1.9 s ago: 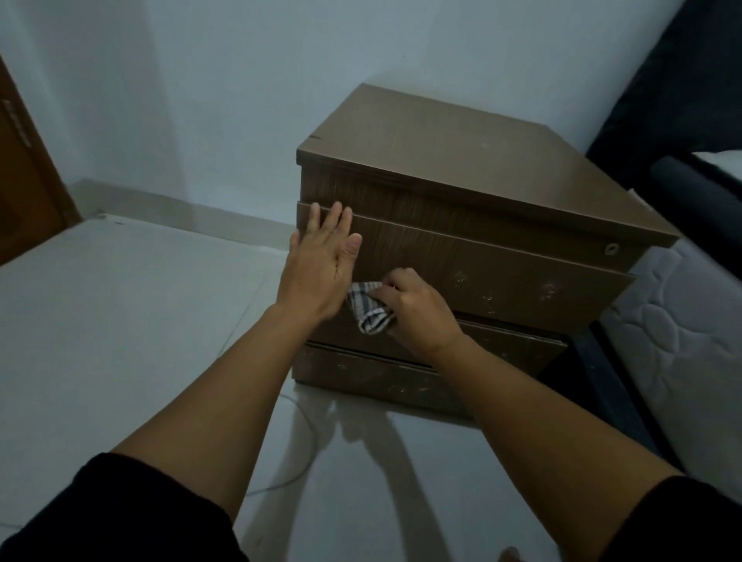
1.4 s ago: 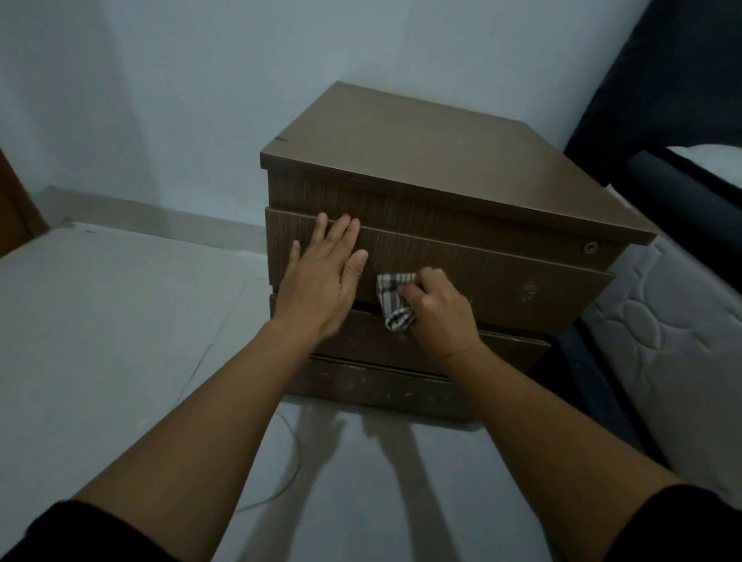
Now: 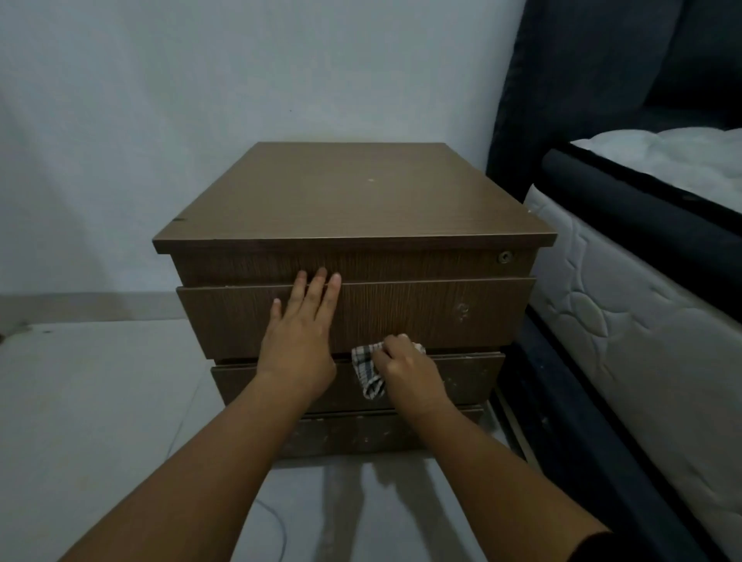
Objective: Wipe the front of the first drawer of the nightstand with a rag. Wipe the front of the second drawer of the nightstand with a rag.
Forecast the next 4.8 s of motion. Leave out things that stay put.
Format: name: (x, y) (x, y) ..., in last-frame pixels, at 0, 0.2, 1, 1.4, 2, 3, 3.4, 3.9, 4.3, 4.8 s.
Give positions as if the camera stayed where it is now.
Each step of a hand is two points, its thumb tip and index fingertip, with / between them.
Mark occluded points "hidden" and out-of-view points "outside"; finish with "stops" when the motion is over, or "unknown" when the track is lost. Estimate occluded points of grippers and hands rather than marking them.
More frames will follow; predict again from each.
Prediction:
checkered rag: (370, 369) (371, 375) (411, 372) (440, 331) (449, 364) (485, 358) (452, 382) (371, 407) (369, 407) (283, 373)
brown wooden drawer: (357, 386) (357, 386) (357, 386) (357, 386) (357, 386) (357, 386) (357, 386) (362, 389) (361, 416) (363, 423)
left hand: (329, 345)/(330, 265) (329, 345)/(331, 265) (382, 348)/(386, 264) (387, 341)/(391, 264) (427, 343)/(436, 267) (441, 343)/(460, 267) (389, 386)/(406, 322) (262, 407)/(255, 354) (258, 422)/(252, 363) (223, 440)/(206, 378)
right hand: (389, 390)/(384, 373) (386, 360)/(376, 351) (424, 390)/(421, 372) (457, 346)/(455, 326) (465, 384)/(462, 367) (511, 357)/(496, 344) (482, 387)/(461, 368) (389, 393)/(365, 348) (382, 396)/(363, 362) (303, 371)/(276, 354)

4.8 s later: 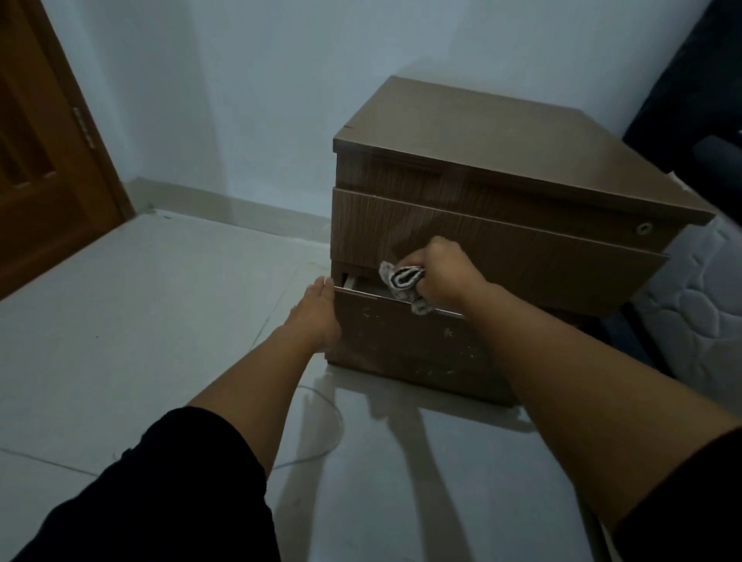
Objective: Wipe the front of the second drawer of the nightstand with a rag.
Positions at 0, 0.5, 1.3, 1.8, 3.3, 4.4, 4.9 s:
checkered rag: (405, 282) (334, 295) (407, 312) (489, 330) (556, 330) (335, 283) (327, 331)
brown wooden drawer: (452, 348) (450, 344) (452, 347) (450, 342) (455, 322) (442, 317) (442, 317)
left hand: (338, 325)/(329, 274) (314, 312)/(328, 274) (367, 328)/(385, 283) (451, 341)/(478, 304) (471, 339)/(489, 295) (326, 280)/(339, 270) (318, 294)/(328, 264)
right hand: (424, 284)/(400, 265) (340, 295)/(337, 286) (422, 305)/(410, 286) (506, 324)/(495, 308) (570, 348)/(567, 326) (353, 283)/(344, 270) (337, 328)/(341, 334)

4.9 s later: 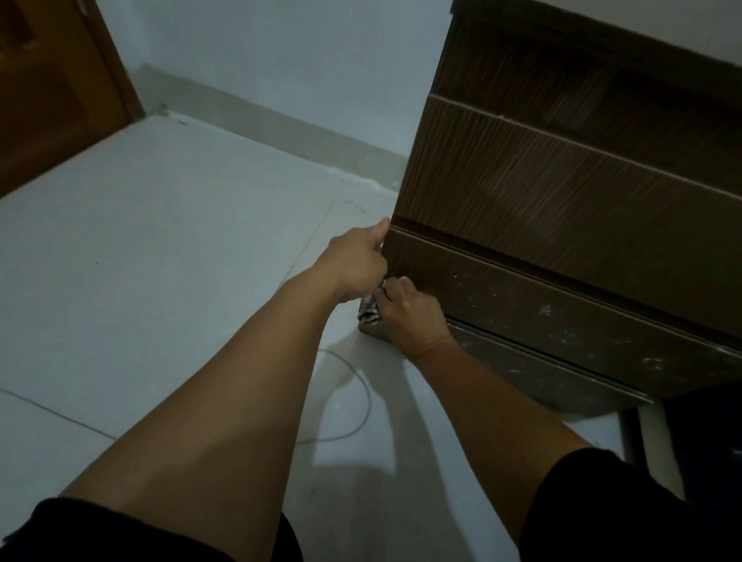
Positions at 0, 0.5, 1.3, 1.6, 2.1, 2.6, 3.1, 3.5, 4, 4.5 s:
checkered rag: (371, 307) (407, 285) (408, 324) (436, 314) (465, 325) (461, 335) (529, 327) (494, 355) (588, 333) (526, 359)
left hand: (369, 262)/(385, 217) (362, 277)/(395, 216) (391, 290)/(425, 225) (410, 287)/(438, 226) (429, 305)/(468, 241) (429, 308)/(467, 242) (483, 321)/(518, 255) (476, 320)/(515, 255) (517, 327)/(565, 272) (523, 331)/(561, 270)
right hand: (386, 307)/(388, 312) (425, 300)/(422, 282) (429, 343)/(428, 339) (448, 339)/(448, 324) (481, 358)/(484, 344) (482, 368)/(477, 343) (550, 347)/(548, 341) (521, 353)/(513, 343) (602, 363)/(605, 348) (543, 400)/(544, 387)

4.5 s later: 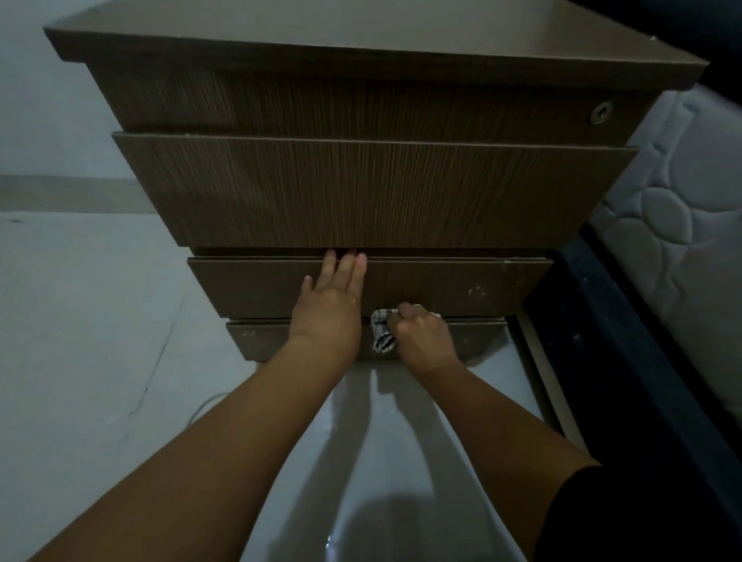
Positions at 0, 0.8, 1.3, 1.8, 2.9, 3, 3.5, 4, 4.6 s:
checkered rag: (384, 329) (419, 297) (406, 336) (457, 287) (464, 291) (471, 288) (446, 333) (507, 298) (485, 319)
left hand: (347, 309)/(357, 243) (381, 306)/(401, 246) (383, 310)/(399, 248) (402, 310)/(424, 249) (417, 304)/(442, 249) (426, 307)/(452, 250) (426, 311)/(449, 249) (424, 304)/(453, 247) (433, 305)/(464, 249)
right hand: (411, 360)/(404, 348) (431, 310)/(430, 298) (421, 337)/(419, 333) (470, 298)/(470, 291) (479, 307)/(481, 298) (488, 300)/(490, 295) (465, 351)/(465, 341) (530, 299)/(521, 302) (502, 348)/(502, 332)

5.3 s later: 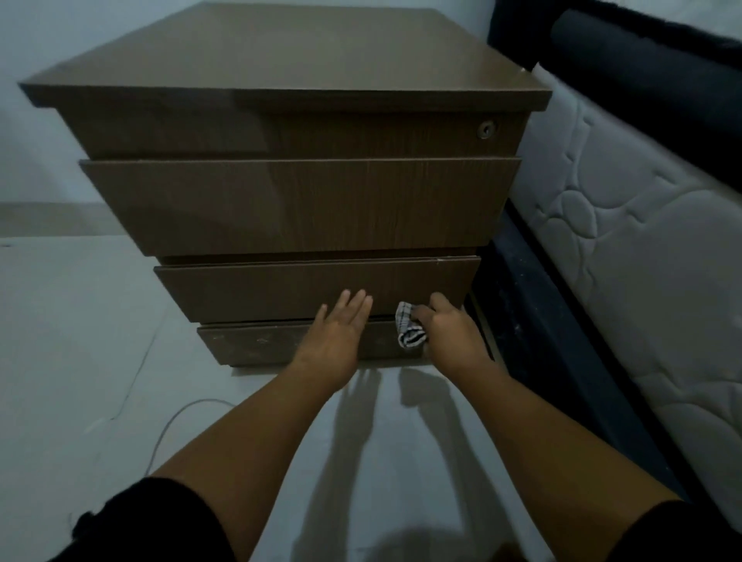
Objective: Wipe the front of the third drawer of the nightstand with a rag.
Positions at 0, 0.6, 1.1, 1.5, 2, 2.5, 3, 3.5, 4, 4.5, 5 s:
checkered rag: (410, 326) (336, 376) (337, 371) (322, 368) (189, 364) (218, 365) (296, 360) (374, 353) (439, 346) (429, 354) (414, 345)
brown wooden drawer: (328, 342) (328, 341) (328, 349) (329, 365) (325, 368) (332, 369) (328, 367) (329, 366) (332, 365) (328, 349) (331, 342)
left hand: (338, 343)/(364, 288) (235, 362)/(241, 319) (235, 363)/(239, 323) (225, 384)/(227, 348) (181, 375)/(187, 346) (198, 378)/(208, 342) (239, 388)/(254, 339) (283, 385)/(296, 341) (282, 391)/(296, 342) (292, 378)/(296, 327) (323, 378)/(298, 330)
right hand: (431, 334)/(416, 312) (341, 364)/(331, 313) (338, 366)/(330, 320) (324, 369)/(322, 352) (192, 355)/(195, 344) (227, 359)/(228, 352) (302, 354)/(301, 342) (386, 349)/(380, 337) (460, 341)/(453, 336) (442, 356)/(438, 345) (425, 358)/(421, 338)

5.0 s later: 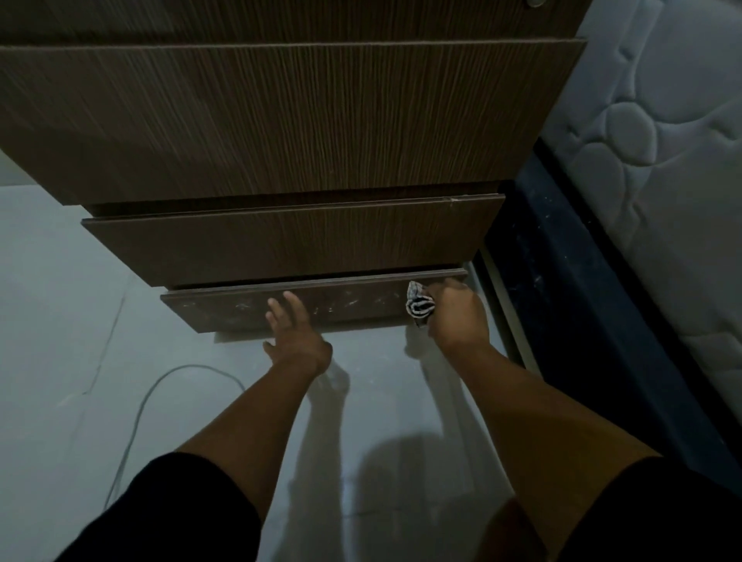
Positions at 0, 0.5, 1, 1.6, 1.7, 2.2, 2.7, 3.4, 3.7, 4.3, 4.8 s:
checkered rag: (420, 302) (357, 309) (212, 341) (170, 319) (179, 324) (212, 348) (220, 320) (249, 346) (249, 334) (270, 338) (279, 329)
left hand: (316, 342)/(284, 289) (257, 318)/(254, 299) (72, 328)/(89, 301) (143, 301)/(172, 297) (143, 299)/(178, 291) (142, 307)/(168, 286) (166, 316)/(182, 291) (165, 329)/(188, 279) (183, 323)/(207, 273) (210, 324)/(229, 274) (220, 331)/(238, 278)
right hand: (433, 317)/(427, 294) (375, 319)/(359, 297) (221, 355)/(214, 319) (190, 323)/(198, 325) (206, 333)/(202, 331) (227, 346)/(225, 333) (252, 339)/(241, 325) (263, 342)/(263, 332) (284, 360)/(271, 342) (280, 324)/(280, 318) (308, 352)/(297, 336)

